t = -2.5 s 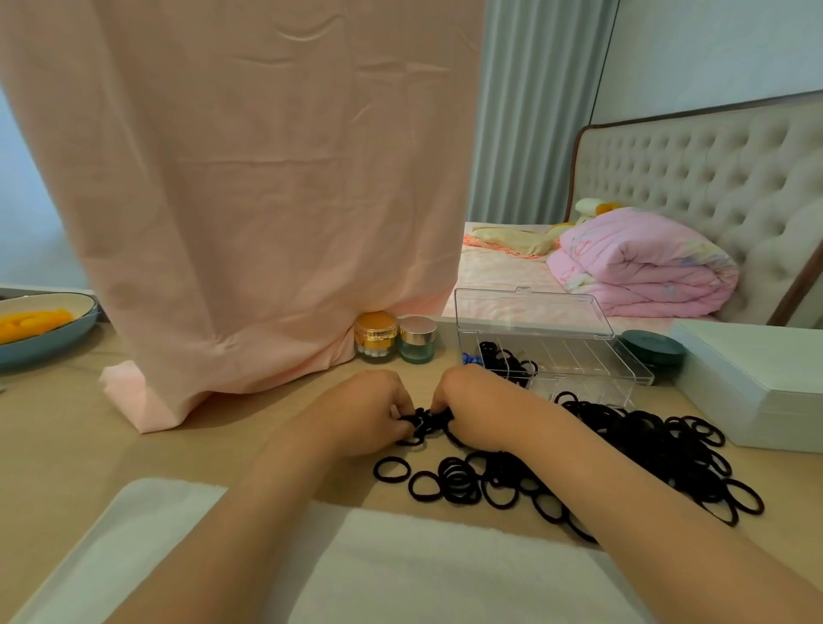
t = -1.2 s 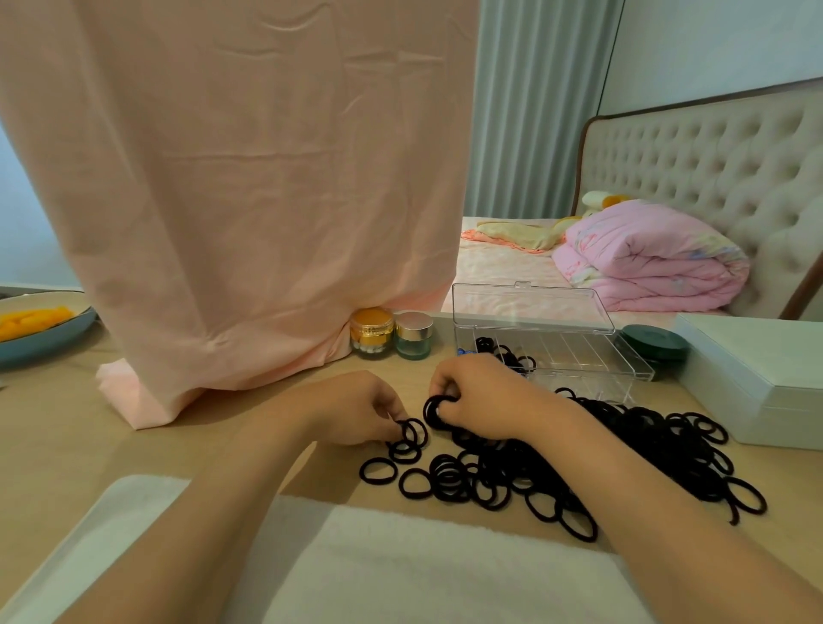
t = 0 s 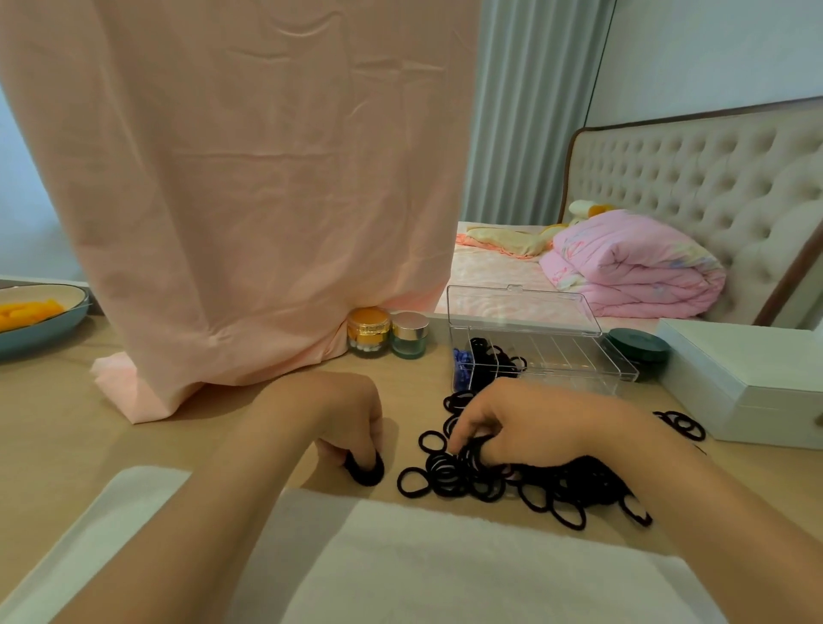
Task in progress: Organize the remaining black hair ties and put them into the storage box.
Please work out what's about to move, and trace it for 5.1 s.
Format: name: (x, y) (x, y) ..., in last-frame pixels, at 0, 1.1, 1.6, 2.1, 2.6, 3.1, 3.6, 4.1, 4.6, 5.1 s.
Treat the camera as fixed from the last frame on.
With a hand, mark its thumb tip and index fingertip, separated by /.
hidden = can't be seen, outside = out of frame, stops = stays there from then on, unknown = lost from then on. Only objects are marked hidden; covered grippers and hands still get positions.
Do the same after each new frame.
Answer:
bunch of black hair ties: (476, 450) (441, 427) (485, 374) (505, 344) (509, 354) (508, 348) (516, 342) (510, 336) (497, 353) (496, 362)
left hand: (376, 464)/(379, 453) (411, 465)/(417, 464) (418, 403)/(431, 413) (498, 340)/(512, 346) (511, 350)/(513, 354) (498, 343)/(495, 348) (505, 314)/(511, 330) (489, 344)/(492, 323) (490, 355)/(498, 327) (493, 354)/(502, 338)
right hand: (480, 448)/(445, 451) (444, 422)/(426, 420) (496, 376)/(457, 379) (511, 346)/(497, 343) (520, 358)/(505, 356) (509, 343)/(512, 342) (517, 341)/(508, 338) (518, 330)/(519, 335) (514, 342)/(510, 344) (501, 347)/(491, 345)

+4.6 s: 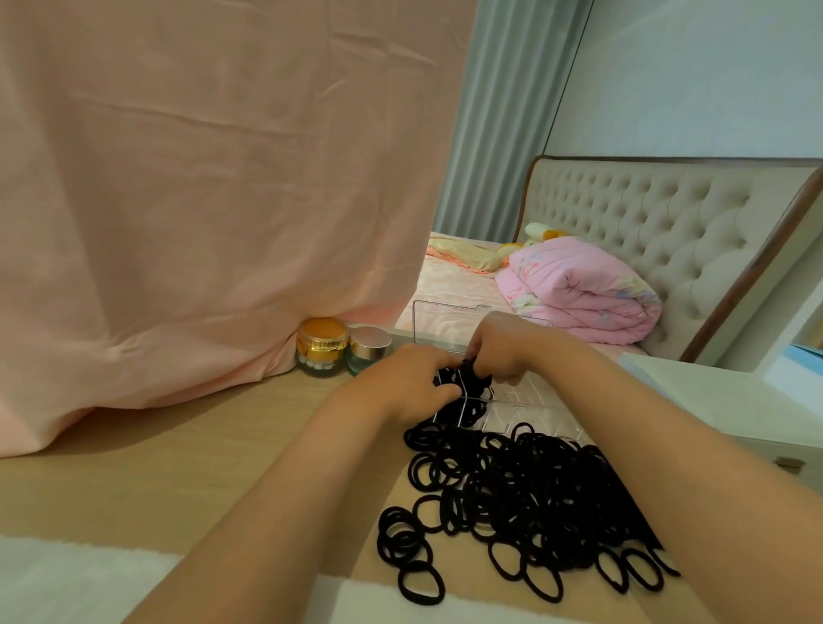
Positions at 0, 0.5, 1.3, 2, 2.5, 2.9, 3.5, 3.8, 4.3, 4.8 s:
bunch of black hair ties: (403, 538) (403, 538) (403, 538) (403, 538) (400, 540) (387, 464) (422, 433) (417, 430) (383, 428) (374, 418)
left hand: (460, 385)/(469, 353) (464, 384)/(473, 366) (471, 387)/(475, 379) (460, 395)/(459, 402) (397, 568)/(421, 537) (399, 464)/(398, 468) (414, 426)/(432, 446) (428, 441)/(426, 443) (390, 423)/(393, 426) (384, 419)/(383, 419)
right hand: (484, 370)/(478, 371) (472, 377)/(462, 373) (476, 392)/(444, 385) (504, 372)/(471, 368) (421, 623)/(408, 570) (429, 502)/(398, 501) (437, 432)/(431, 437) (437, 435)/(425, 416) (445, 463)/(415, 460) (426, 456)/(423, 464)

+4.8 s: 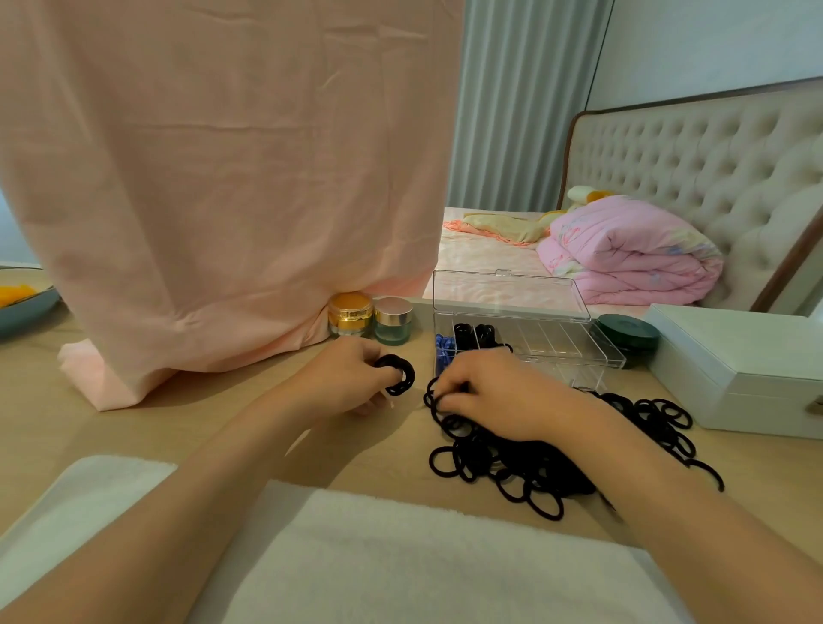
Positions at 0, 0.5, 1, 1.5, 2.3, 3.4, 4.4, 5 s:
bunch of black hair ties: (395, 374) (435, 370) (384, 363) (397, 367) (435, 342) (478, 308) (462, 337) (476, 338)
left hand: (401, 372)/(401, 373) (447, 358)/(451, 375) (383, 361)/(387, 362) (401, 364)/(404, 370) (439, 335)/(445, 341) (476, 303)/(477, 305) (453, 318)/(460, 310) (470, 322)/(467, 329)
right hand: (437, 401)/(435, 408) (439, 353)/(426, 356) (449, 391)/(406, 386) (437, 362)/(421, 357) (477, 323)/(472, 314) (481, 300)/(478, 297) (457, 321)/(465, 339) (482, 321)/(464, 313)

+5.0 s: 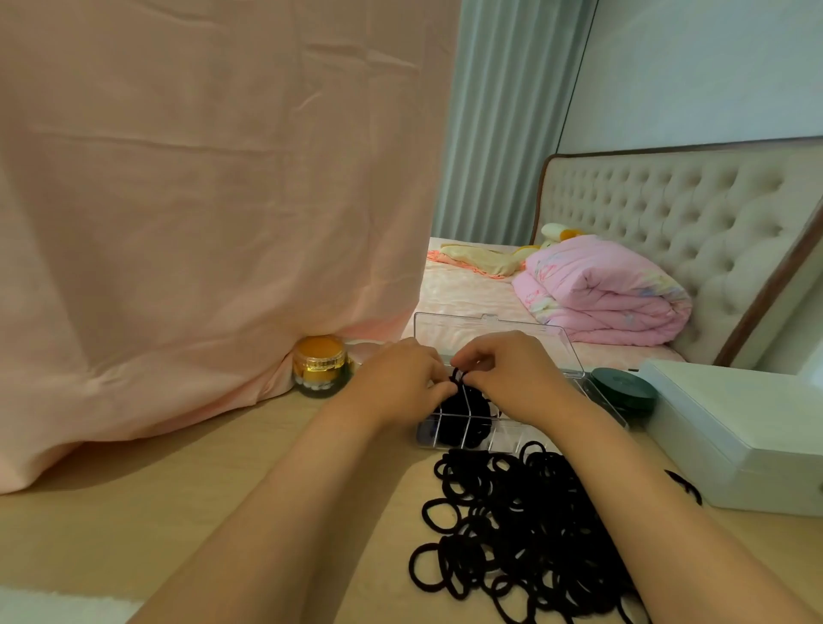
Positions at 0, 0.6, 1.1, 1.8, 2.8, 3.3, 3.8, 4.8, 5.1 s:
bunch of black hair ties: (462, 392) (446, 391) (449, 391) (448, 404) (446, 400) (447, 395) (464, 400) stops
left hand: (457, 379)/(454, 384) (440, 374)/(444, 367) (451, 380)/(446, 383) (421, 357)/(436, 358) (452, 419)/(453, 376) (445, 421)/(444, 360) (459, 420)/(453, 374) (466, 412)/(464, 352) (446, 448)/(452, 443)
right hand: (471, 376)/(451, 367) (458, 376)/(438, 388) (461, 384)/(471, 400) (460, 391)/(435, 399) (454, 415)/(451, 447) (460, 414)/(443, 429) (500, 382)/(459, 373) (492, 392)/(456, 382) (486, 440)/(461, 441)

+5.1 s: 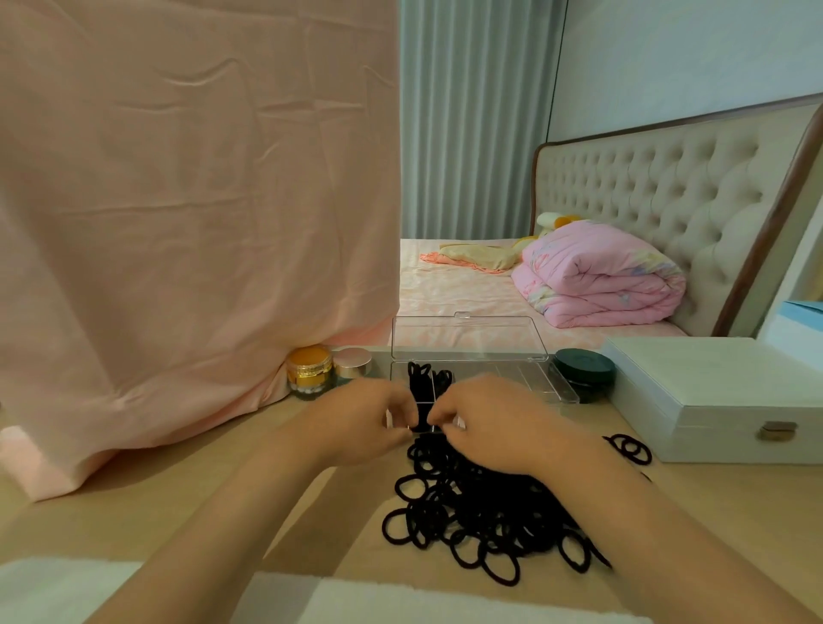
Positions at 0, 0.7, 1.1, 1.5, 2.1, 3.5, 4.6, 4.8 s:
bunch of black hair ties: hidden (451, 415) (451, 427) (424, 416) (429, 423) (475, 341) (456, 396) (458, 398)
left hand: (413, 430)/(418, 426) (415, 473)/(424, 448) (420, 455)/(418, 456) (415, 393)/(428, 413) (425, 416)/(431, 421) (469, 329)/(472, 328) (467, 370)/(467, 367) (456, 363)/(462, 365)
right hand: (443, 419)/(425, 423) (449, 414)/(443, 416) (458, 426)/(439, 427) (424, 415)/(413, 401) (431, 428)/(432, 415) (474, 344)/(471, 340) (476, 352)/(468, 360) (470, 379)/(453, 389)

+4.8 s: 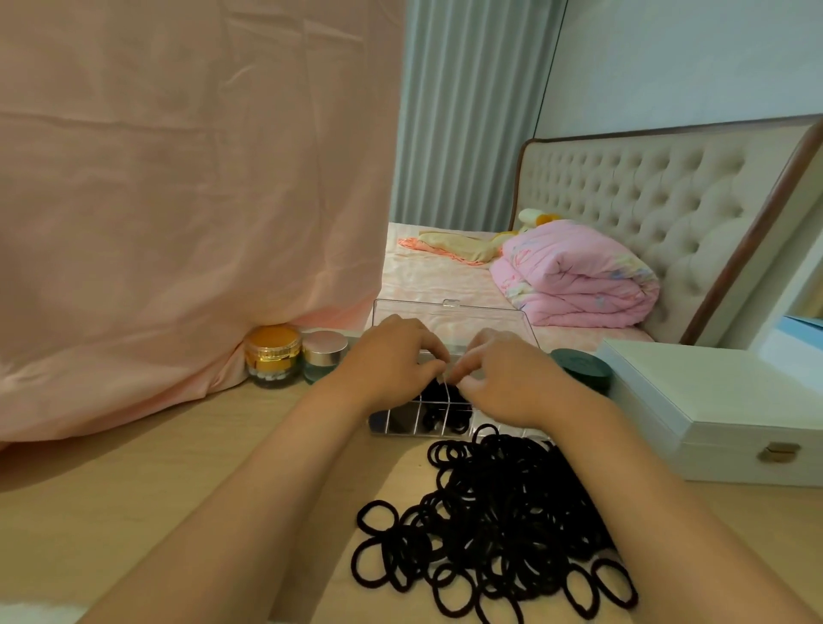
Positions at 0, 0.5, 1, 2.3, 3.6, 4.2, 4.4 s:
bunch of black hair ties: hidden hidden (422, 520) (405, 505) (430, 494) (426, 447) (427, 452)
left hand: (447, 357)/(453, 360) (446, 376)/(450, 372) (378, 556)/(385, 523) (358, 468)/(368, 472) (377, 468)/(393, 469) (413, 443)/(434, 437) (441, 431)/(445, 440)
right hand: (462, 377)/(441, 386) (466, 380)/(442, 388) (425, 533)/(391, 513) (397, 495)/(377, 500) (438, 494)/(429, 490) (432, 457)/(438, 478) (426, 449)/(442, 468)

